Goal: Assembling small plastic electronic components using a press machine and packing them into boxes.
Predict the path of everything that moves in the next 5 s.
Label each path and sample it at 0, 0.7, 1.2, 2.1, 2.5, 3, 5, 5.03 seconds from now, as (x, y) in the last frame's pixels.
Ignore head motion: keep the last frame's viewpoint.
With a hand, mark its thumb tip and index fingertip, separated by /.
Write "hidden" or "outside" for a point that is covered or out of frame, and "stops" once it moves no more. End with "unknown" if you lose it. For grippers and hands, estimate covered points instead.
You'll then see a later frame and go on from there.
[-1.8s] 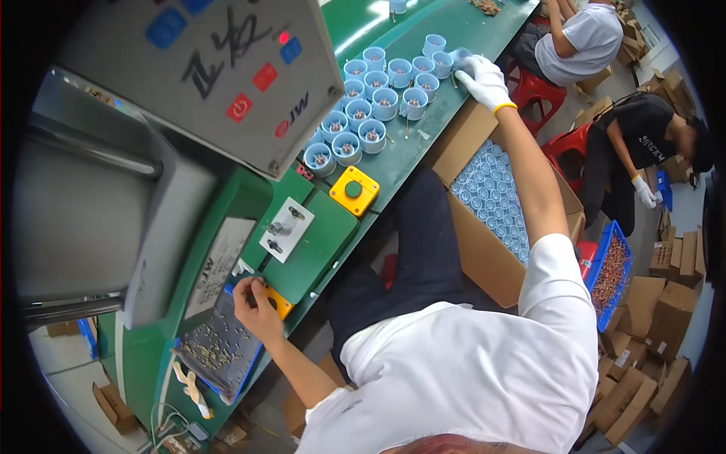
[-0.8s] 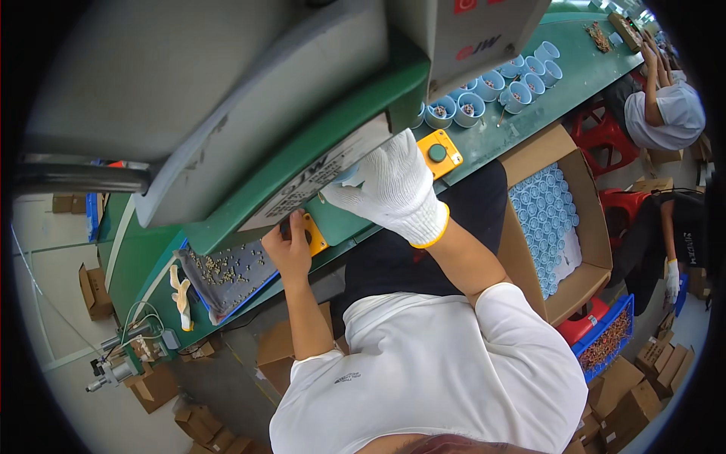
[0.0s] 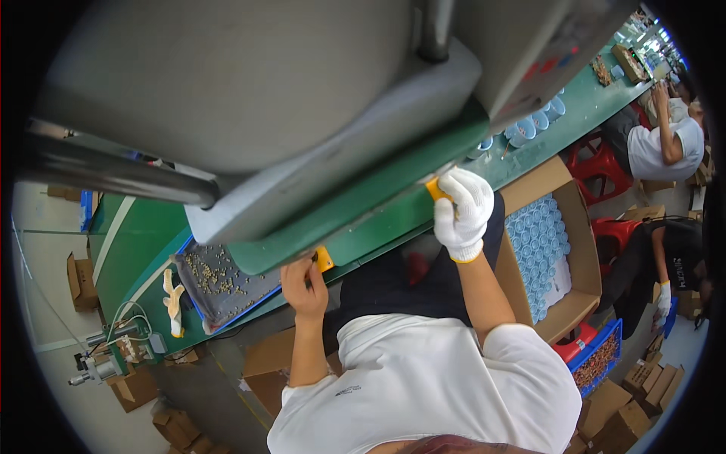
left hand: (309, 261)/(308, 257) (310, 224)/(306, 222) (315, 227)/(311, 224) (341, 179)/(326, 159) (338, 175)/(324, 156) (333, 172)/(316, 151) (246, 237)/(243, 236) (246, 239)/(243, 236)
right hand: (440, 195)/(443, 180) (439, 180)/(435, 169) (445, 179)/(438, 168) unknown

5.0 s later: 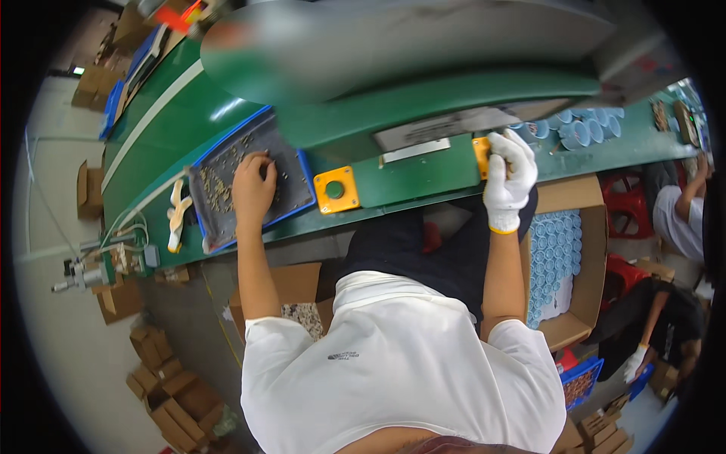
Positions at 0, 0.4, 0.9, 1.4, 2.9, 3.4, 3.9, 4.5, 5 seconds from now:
left hand: (272, 160)/(269, 157) (285, 183)/(282, 177) (337, 167)/(339, 161) (336, 159)/(339, 151) (332, 187)/(331, 188) (333, 189)/(328, 187) (337, 149)/(335, 141) (353, 123)/(346, 120) (394, 111)/(388, 98)
right hand: (496, 154)/(495, 142) (471, 161)/(489, 133) (440, 145)/(458, 132) (497, 37)/(505, 34) (475, 166)/(482, 148) (488, 159)/(494, 147) (489, 164)/(496, 152) stops

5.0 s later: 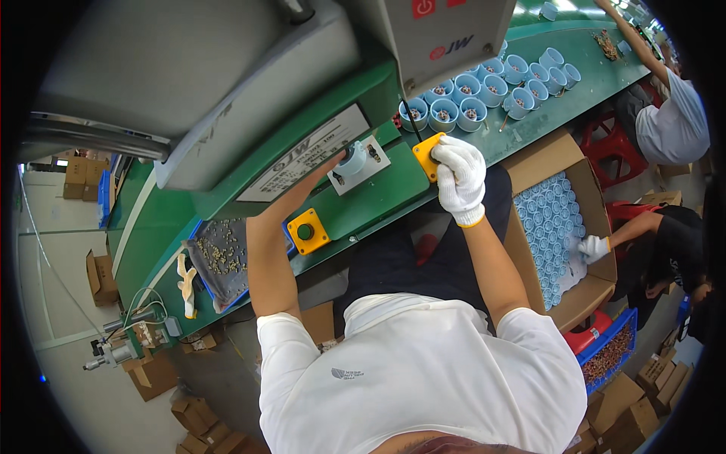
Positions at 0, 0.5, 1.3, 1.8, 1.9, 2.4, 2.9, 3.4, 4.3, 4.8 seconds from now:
left hand: (330, 149)/(322, 140) (323, 175)/(319, 164) (337, 160)/(334, 147) (329, 155)/(329, 142) (306, 157)/(308, 141) (343, 150)/(334, 141) (334, 152)/(325, 142) (313, 230)/(305, 225) outside (209, 272)/(201, 263)
right hand: (439, 164)/(437, 153) (439, 166)/(437, 153) (446, 160)/(440, 149) (449, 159)/(442, 149) (445, 159)/(438, 151) (442, 163)/(438, 152) (442, 163)/(438, 153) (436, 163)/(434, 152) (441, 154)/(436, 151) (454, 148)/(449, 136)

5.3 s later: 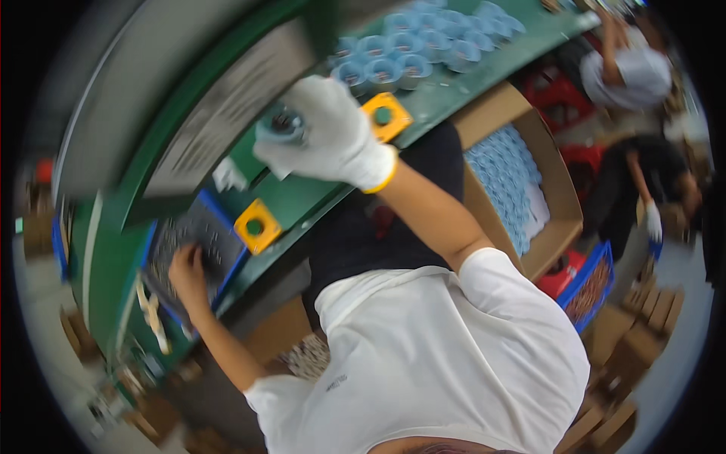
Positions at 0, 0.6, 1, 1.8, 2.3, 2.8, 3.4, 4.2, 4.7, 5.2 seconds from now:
light blue plastic cup housing with wire: (462, 54) (462, 54) (465, 55) (302, 142) (296, 139) (290, 135) stops
left hand: (195, 251)/(191, 246) (194, 252)/(191, 244) (194, 253)/(191, 251) (252, 239)/(248, 241) (261, 235)/(260, 239) (248, 227)/(250, 231) (277, 200)/(272, 194) (253, 142)/(243, 136) (263, 142)/(257, 127) (259, 221)/(249, 218)
right hand: (272, 140)/(272, 107) (343, 6)/outside (459, 71)/(472, 65) (285, 152)/(282, 103) (377, 143)/(379, 119) (388, 125)/(389, 110) (386, 122)/(387, 106) (388, 123)/(388, 107) (389, 124)/(389, 107) (389, 114)/(387, 113)

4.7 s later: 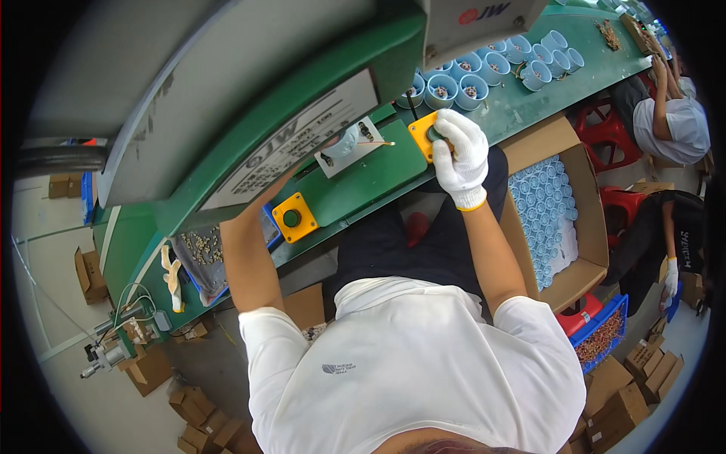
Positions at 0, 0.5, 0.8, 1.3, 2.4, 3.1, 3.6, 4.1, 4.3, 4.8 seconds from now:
light blue plastic cup housing with wire: (340, 143) (340, 143) (340, 143) (340, 143) (412, 111) hidden hidden hidden hidden hidden
light blue plastic cup housing with wire: (472, 92) (472, 92) (472, 92) (472, 92) (472, 92) (474, 89) (421, 129) (352, 135) (320, 139) (339, 142)
left hand: (310, 140)/(306, 124) (295, 213)/(286, 209) (245, 190)/(241, 186) (277, 200)/(279, 202) (294, 195)/(300, 206) (276, 202)/(284, 212) (294, 203)/(297, 201) (296, 198)/(300, 200) (280, 203)/(286, 201) (267, 204)/(270, 201)
right hand: (437, 142)/(439, 126) (438, 133)/(436, 130) (447, 133)/(436, 126) (390, 155)/(407, 105) (386, 115)/(407, 99) (463, 69)/(468, 62) (404, 151)/(436, 104) (331, 160)/(335, 124) (316, 176)/(328, 126) (537, 172)/(536, 168)

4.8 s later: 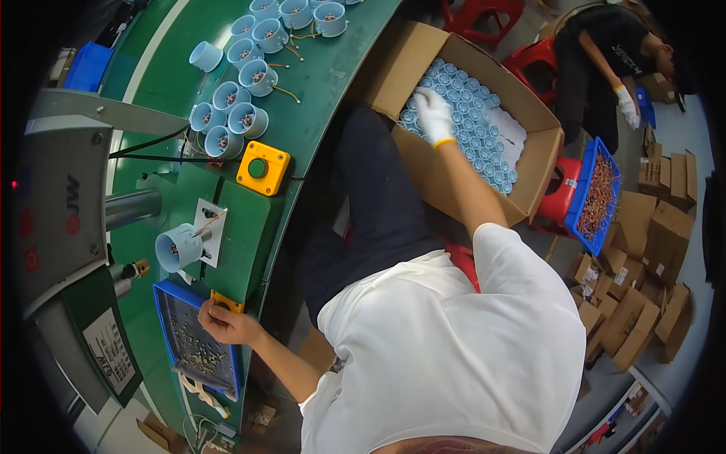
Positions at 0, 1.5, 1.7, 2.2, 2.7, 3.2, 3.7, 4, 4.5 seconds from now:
light blue plastic cup housing with wire: (421, 100) (283, 83) (285, 91) (325, 68) (283, 84) stops
left hand: (207, 307)/(210, 302) (225, 300)/(225, 298) (239, 309)/(238, 307) (232, 304)/(232, 304) (229, 304)/(229, 302) (197, 289)/(197, 288) (188, 235)/(181, 232) (189, 236)/(183, 230) (238, 303)/(228, 305)
right hand: (420, 95)/(418, 90) (286, 103)/(275, 80) (275, 180)/(262, 167) (314, 82)/(313, 65) (276, 136)/(260, 124) (255, 182)/(250, 177) (255, 180)/(248, 176) (258, 179)/(251, 175) (268, 157)/(265, 157)

